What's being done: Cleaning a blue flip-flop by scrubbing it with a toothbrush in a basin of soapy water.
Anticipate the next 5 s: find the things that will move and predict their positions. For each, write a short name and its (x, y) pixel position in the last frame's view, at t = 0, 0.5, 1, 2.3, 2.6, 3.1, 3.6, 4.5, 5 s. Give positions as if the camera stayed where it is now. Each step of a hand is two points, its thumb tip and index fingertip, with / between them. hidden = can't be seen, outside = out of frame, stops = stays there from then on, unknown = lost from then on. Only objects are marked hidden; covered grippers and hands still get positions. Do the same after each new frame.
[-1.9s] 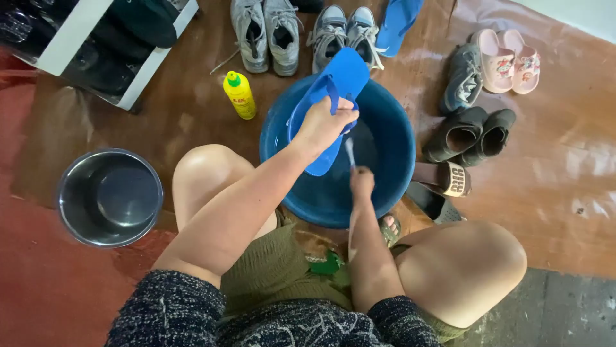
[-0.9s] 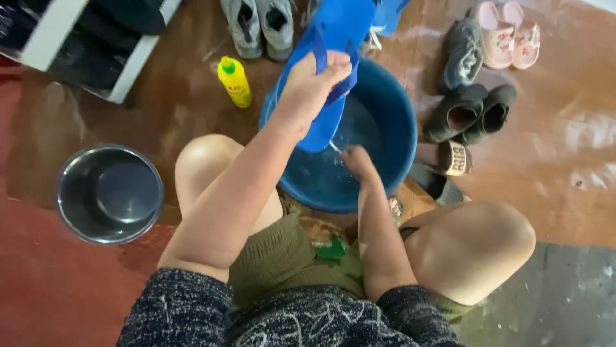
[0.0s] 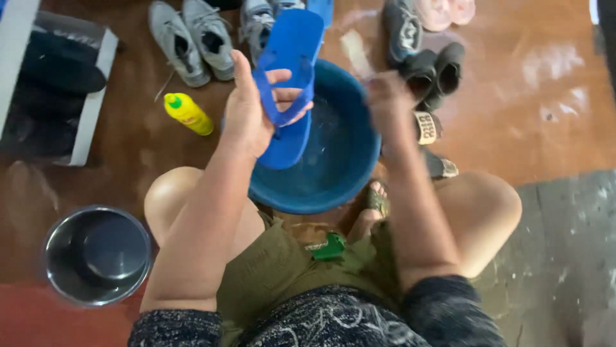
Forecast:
blue flip-flop: (287, 87) (279, 78) (274, 78) (292, 83) (288, 83) (291, 84) (299, 87) (305, 107) (309, 87)
white and purple toothbrush: (366, 71) (332, 106) (337, 98) (333, 110) (344, 91) (337, 105) (333, 104) (334, 102) (348, 91)
left hand: (237, 59)/(291, 70) (229, 64)/(285, 58) (229, 69)/(284, 61) (226, 68)/(287, 68) (234, 69)/(286, 70) (248, 66)/(287, 74) (252, 66)/(292, 77) (266, 82)/(323, 91) (333, 138)/(340, 114)
right hand: (372, 90)/(371, 83) (346, 117)/(338, 107) (349, 107)/(341, 103) (342, 118)/(337, 113) (355, 103)/(350, 100) (348, 115)/(344, 110) (343, 114)/(335, 112) (348, 114)/(345, 106) (361, 100)/(361, 94)

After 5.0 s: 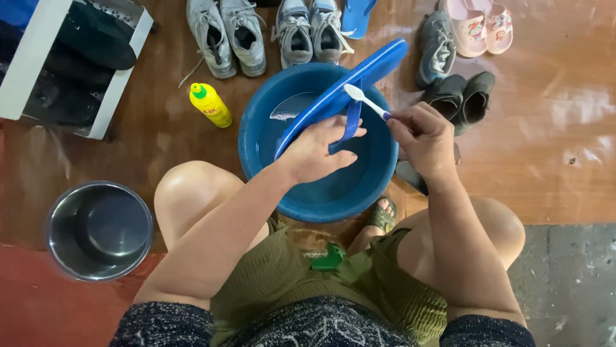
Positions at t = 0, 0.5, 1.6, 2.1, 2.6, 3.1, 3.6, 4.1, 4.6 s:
blue flip-flop: (339, 99) (344, 97) (377, 98) (344, 82) (294, 70) (280, 63) (287, 65) (290, 67) (294, 57)
white and purple toothbrush: (377, 109) (385, 107) (376, 120) (358, 116) (353, 113) (339, 123) (337, 131) (325, 137) (341, 133)
left hand: (354, 154)/(365, 130) (357, 148)/(367, 128) (354, 155)/(357, 137) (344, 123)/(353, 106) (308, 76)/(318, 57) (274, 72)/(299, 47) (286, 75)/(305, 52) (291, 78)/(311, 54) (286, 74)/(311, 48)
right hand: (388, 120)/(390, 114) (397, 117)/(398, 111) (354, 129)/(363, 132) (362, 132)/(352, 121) (366, 129)/(357, 115) (350, 142)/(342, 127) (344, 152)/(339, 137) (333, 159)/(328, 143) (348, 153)/(344, 137)

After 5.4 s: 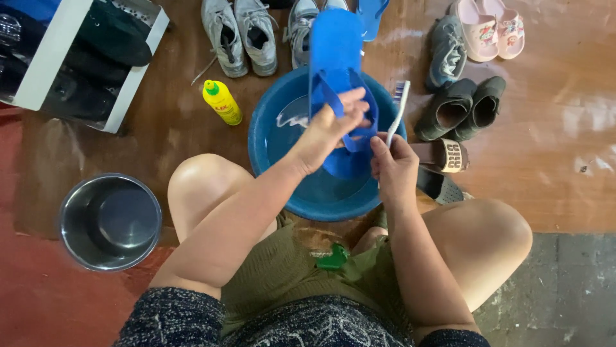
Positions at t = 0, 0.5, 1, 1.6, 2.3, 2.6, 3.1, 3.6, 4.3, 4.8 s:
blue flip-flop: (342, 94) (347, 110) (320, 75) (343, 91) (340, 78) (341, 85) (333, 84) (304, 84) (311, 78) (328, 89)
white and purple toothbrush: (394, 123) (395, 128) (368, 134) (375, 113) (362, 109) (383, 78) (379, 85) (356, 113) stops
left hand: (360, 110)/(360, 88) (363, 154)/(368, 125) (345, 116)/(351, 93) (340, 108)/(349, 100) (331, 102)/(340, 88) (337, 104)/(343, 91) (328, 68)/(353, 77) (284, 61)/(317, 75) (283, 66)/(329, 67) (297, 77)/(342, 80)
right hand: (375, 139)/(372, 136) (370, 142)/(373, 143) (382, 155)/(374, 131) (386, 133)/(378, 111) (376, 125)/(367, 106) (393, 97)/(386, 80) (390, 104)/(383, 84) (374, 126)/(363, 109) (373, 133)/(357, 119) (372, 127)/(363, 111)

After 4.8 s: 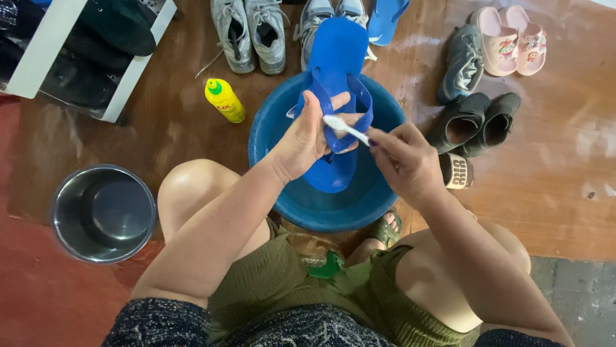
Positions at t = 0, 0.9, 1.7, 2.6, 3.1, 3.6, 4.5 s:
blue flip-flop: (334, 104) (357, 99) (365, 94) (369, 95) (365, 89) (361, 92) (353, 99)
white and purple toothbrush: (360, 135) (387, 113) (389, 121) (408, 105) (393, 123) (395, 123) (384, 133)
left hand: (301, 92)/(350, 94) (375, 186)/(375, 120) (364, 139)/(387, 132) (366, 141)/(392, 139) (361, 134)/(387, 137) (359, 130)/(381, 134) (344, 164)/(366, 118)
right hand: (377, 148)/(369, 131) (402, 128)/(402, 118) (406, 130)/(407, 119) (421, 117)/(422, 109) (407, 130)/(409, 123) (407, 132)/(409, 125) (402, 140)/(398, 129)

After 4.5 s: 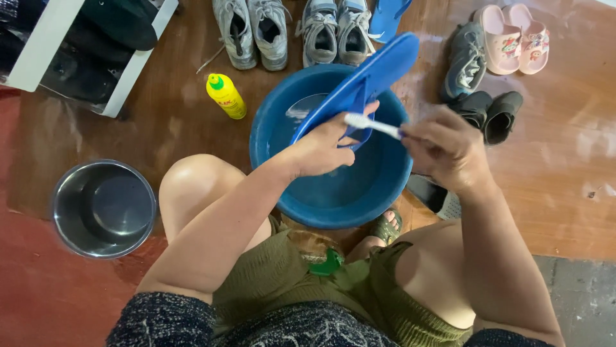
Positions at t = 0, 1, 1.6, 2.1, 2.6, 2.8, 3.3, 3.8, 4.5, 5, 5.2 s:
blue flip-flop: (356, 94) (350, 89) (325, 77) (329, 78) (350, 94) (357, 97) (347, 97) (347, 101) (348, 92) (319, 82) (314, 86)
white and purple toothbrush: (387, 129) (370, 140) (372, 136) (393, 114) (406, 102) (394, 113) (380, 116) (384, 107) (373, 122) (368, 128) (358, 133)
left hand: (347, 160)/(369, 114) (302, 77)/(352, 65) (269, 61)/(329, 45) (274, 61)/(334, 51) (315, 75)/(352, 74) (337, 98)/(354, 85) (345, 93)/(333, 121) (339, 100)/(320, 130) (317, 80)/(361, 93) (337, 91)/(346, 80) (301, 75)/(334, 70)
right hand: (405, 136)/(402, 125) (388, 150)/(382, 138) (387, 146)/(386, 135) (404, 126)/(405, 119) (412, 114)/(416, 107) (401, 126)/(405, 118) (392, 126)/(395, 118) (392, 120)/(396, 113) (384, 132)/(385, 125) (382, 136)/(381, 128) (378, 141)/(373, 132)

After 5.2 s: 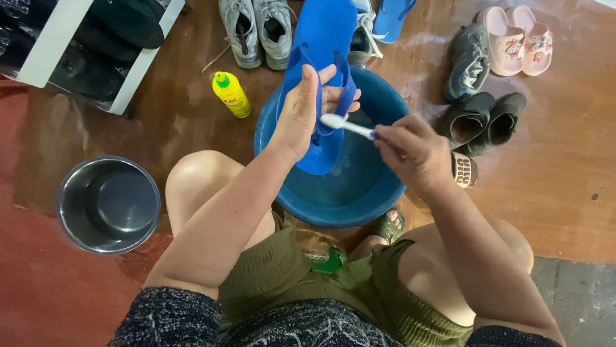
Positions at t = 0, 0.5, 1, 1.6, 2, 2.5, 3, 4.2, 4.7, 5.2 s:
blue flip-flop: (320, 82) (296, 89) (314, 100) (334, 112) (348, 92) (383, 78) (395, 68) (346, 80) (347, 79) (337, 88)
white and purple toothbrush: (362, 130) (395, 103) (343, 175) (352, 122) (343, 128) (346, 141) (318, 144) (298, 43) (314, 67) (311, 73)
left hand: (307, 71)/(339, 68) (312, 75)/(320, 76) (331, 97)/(338, 96) (364, 101)/(336, 99) (354, 131)/(365, 97) (345, 141)/(370, 109) (326, 142)/(339, 119) (294, 48)/(291, 40) (313, 67)/(308, 60) (310, 75)/(308, 62)
right hand: (381, 138)/(377, 128) (407, 118)/(403, 109) (352, 175)/(348, 178) (368, 157)/(365, 143) (366, 145)/(365, 136) (377, 136)/(381, 135) (385, 119)/(382, 120) (369, 127)/(370, 123) (367, 126)/(368, 125) (362, 128)/(364, 127)

